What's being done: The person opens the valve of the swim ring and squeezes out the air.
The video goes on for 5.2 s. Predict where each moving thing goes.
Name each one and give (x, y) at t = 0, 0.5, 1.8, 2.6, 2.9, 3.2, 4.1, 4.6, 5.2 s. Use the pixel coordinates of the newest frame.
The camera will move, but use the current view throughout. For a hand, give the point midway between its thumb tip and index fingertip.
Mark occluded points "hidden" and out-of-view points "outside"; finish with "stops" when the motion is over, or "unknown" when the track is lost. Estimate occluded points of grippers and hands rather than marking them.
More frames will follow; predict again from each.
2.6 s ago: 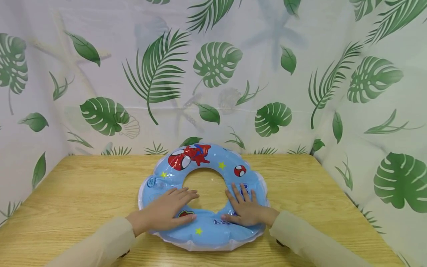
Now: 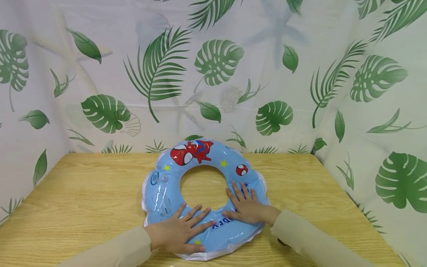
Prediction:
right hand: (230, 194) (232, 190) (230, 203) unknown

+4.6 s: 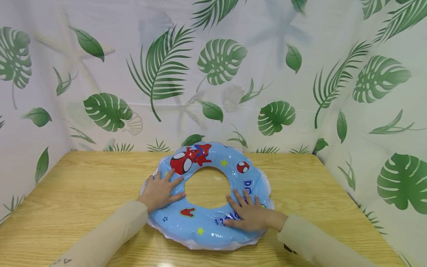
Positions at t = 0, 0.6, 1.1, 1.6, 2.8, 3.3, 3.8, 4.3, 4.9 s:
right hand: (231, 201) (231, 169) (223, 155) (221, 157) unknown

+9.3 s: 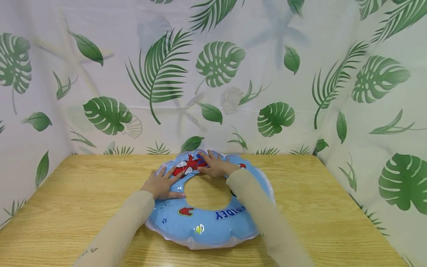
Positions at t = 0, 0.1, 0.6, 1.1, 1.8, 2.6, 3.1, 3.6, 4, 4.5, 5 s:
right hand: (207, 157) (209, 157) (226, 165) (227, 167) unknown

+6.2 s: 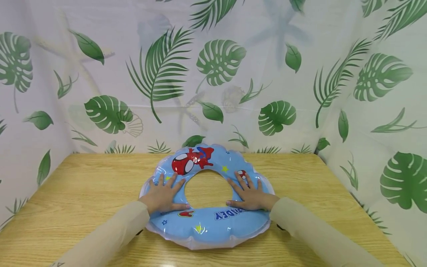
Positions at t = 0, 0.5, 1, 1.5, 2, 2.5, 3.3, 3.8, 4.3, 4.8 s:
left hand: (197, 187) (201, 188) (202, 199) unknown

